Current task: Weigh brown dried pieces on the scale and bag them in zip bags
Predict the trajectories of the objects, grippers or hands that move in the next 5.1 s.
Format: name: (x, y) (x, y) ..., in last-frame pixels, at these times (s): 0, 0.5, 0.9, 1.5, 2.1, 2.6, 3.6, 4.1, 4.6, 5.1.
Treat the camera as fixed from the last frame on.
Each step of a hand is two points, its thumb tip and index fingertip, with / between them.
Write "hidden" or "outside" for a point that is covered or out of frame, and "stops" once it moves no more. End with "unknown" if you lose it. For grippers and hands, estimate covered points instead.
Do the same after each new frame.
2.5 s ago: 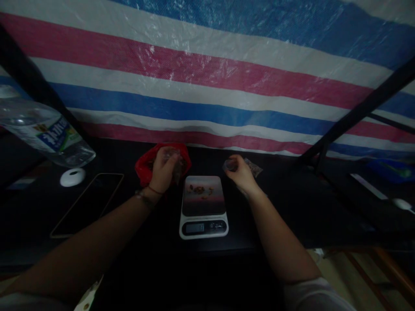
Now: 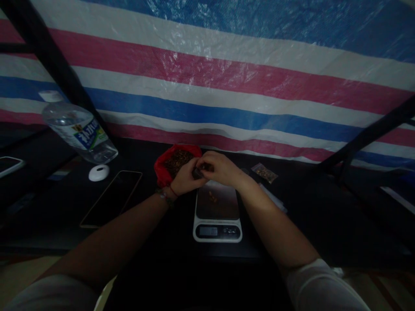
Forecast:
small clear zip bag: (198, 172) (198, 171) (196, 167) (196, 169) (200, 174) (201, 172) (220, 184) (221, 185) (219, 187) (219, 191)
left hand: (207, 178)/(205, 166) (206, 176)/(205, 166) (204, 170)/(202, 162) (206, 173)/(204, 163) (208, 179)/(207, 167) (211, 181)/(208, 159) (217, 180)/(218, 176) (215, 176)/(214, 178) (216, 179)/(215, 180) (219, 184)/(219, 185)
right hand: (203, 171)/(197, 169) (203, 171)/(195, 170) (214, 187)/(210, 186) (215, 195)/(209, 197) (210, 170)/(204, 171) (209, 175)/(205, 176) (225, 177)/(224, 176) (228, 176)/(227, 175) (226, 179)/(225, 180) (223, 185)/(221, 187)

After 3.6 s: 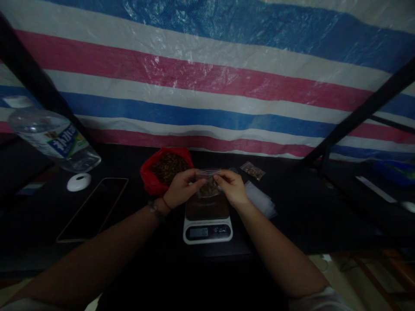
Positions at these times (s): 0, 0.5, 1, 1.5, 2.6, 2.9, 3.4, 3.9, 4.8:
small clear zip bag: (208, 185) (210, 185) (208, 187) (207, 191) (210, 183) (257, 161) (248, 169) stops
small clear plastic cup: (232, 172) (232, 172) (232, 172) (232, 172) (232, 172) (232, 172) (232, 173) (229, 172) (180, 166)
left hand: (205, 181)/(206, 177) (202, 177)/(202, 179) (203, 180)/(203, 181) (207, 185)/(207, 186) (196, 173)/(201, 172) (177, 160)/(179, 159) (187, 167)/(183, 161) (167, 155)/(166, 153) (162, 149)/(174, 153)
right hand: (213, 177)/(212, 176) (216, 176)/(215, 175) (214, 179)/(213, 181) (210, 185)/(209, 187) (218, 177)/(212, 175) (262, 154)/(263, 149) (231, 176)/(230, 167) (227, 174)/(226, 171) (180, 173)/(181, 167)

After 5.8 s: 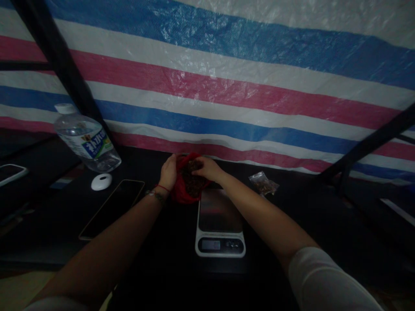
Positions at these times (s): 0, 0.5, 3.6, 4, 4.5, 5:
small clear plastic cup: (195, 166) (197, 172) (201, 168) (228, 188) (226, 195) (226, 195)
right hand: (192, 175)/(191, 167) (197, 177)/(196, 175) (198, 175)/(198, 163) (226, 197)/(224, 183) (240, 176)/(237, 170) (237, 187)/(233, 185)

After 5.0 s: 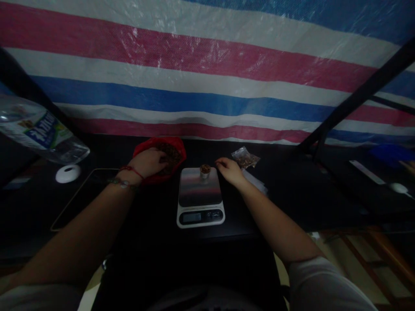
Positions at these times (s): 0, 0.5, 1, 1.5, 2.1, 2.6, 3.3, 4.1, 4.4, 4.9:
left hand: (167, 163)/(168, 160) (168, 166)/(167, 163) (167, 160)/(168, 159) (169, 157)/(172, 157) (173, 160)/(171, 159) (175, 159)/(172, 158) (170, 165)/(169, 163) (167, 164)/(168, 160) (171, 165)/(170, 163) (172, 167)/(171, 164)

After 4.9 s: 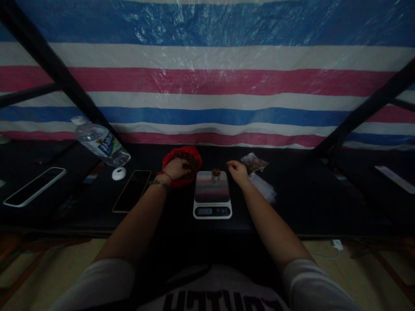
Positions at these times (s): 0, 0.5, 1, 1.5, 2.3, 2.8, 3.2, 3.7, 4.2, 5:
left hand: (189, 170)/(189, 167) (182, 166)/(185, 166) (208, 190)/(210, 192) (210, 190)/(214, 189) (189, 167)/(191, 166) (189, 166)/(192, 165) (191, 166)/(194, 165) (206, 181)/(212, 174) (196, 175)/(198, 177) (190, 187)/(193, 188)

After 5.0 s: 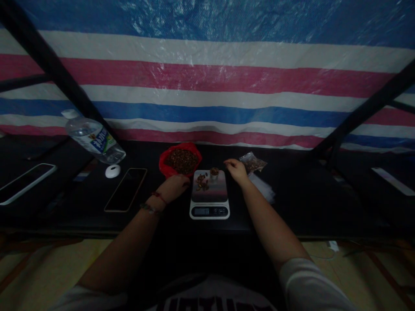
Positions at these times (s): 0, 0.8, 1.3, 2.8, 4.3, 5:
small clear zip bag: hidden hidden hidden (219, 162) (200, 168) (196, 165)
left hand: (187, 186)/(190, 187) (195, 161)/(199, 161) (200, 172)/(212, 164) (201, 170)/(204, 157) (201, 169)/(203, 169) (201, 170)/(200, 174)
right hand: (227, 163)/(223, 164) (227, 165)/(223, 164) (227, 164)/(223, 164) (227, 162)/(222, 161) (206, 169)/(199, 165) (209, 169)/(202, 169)

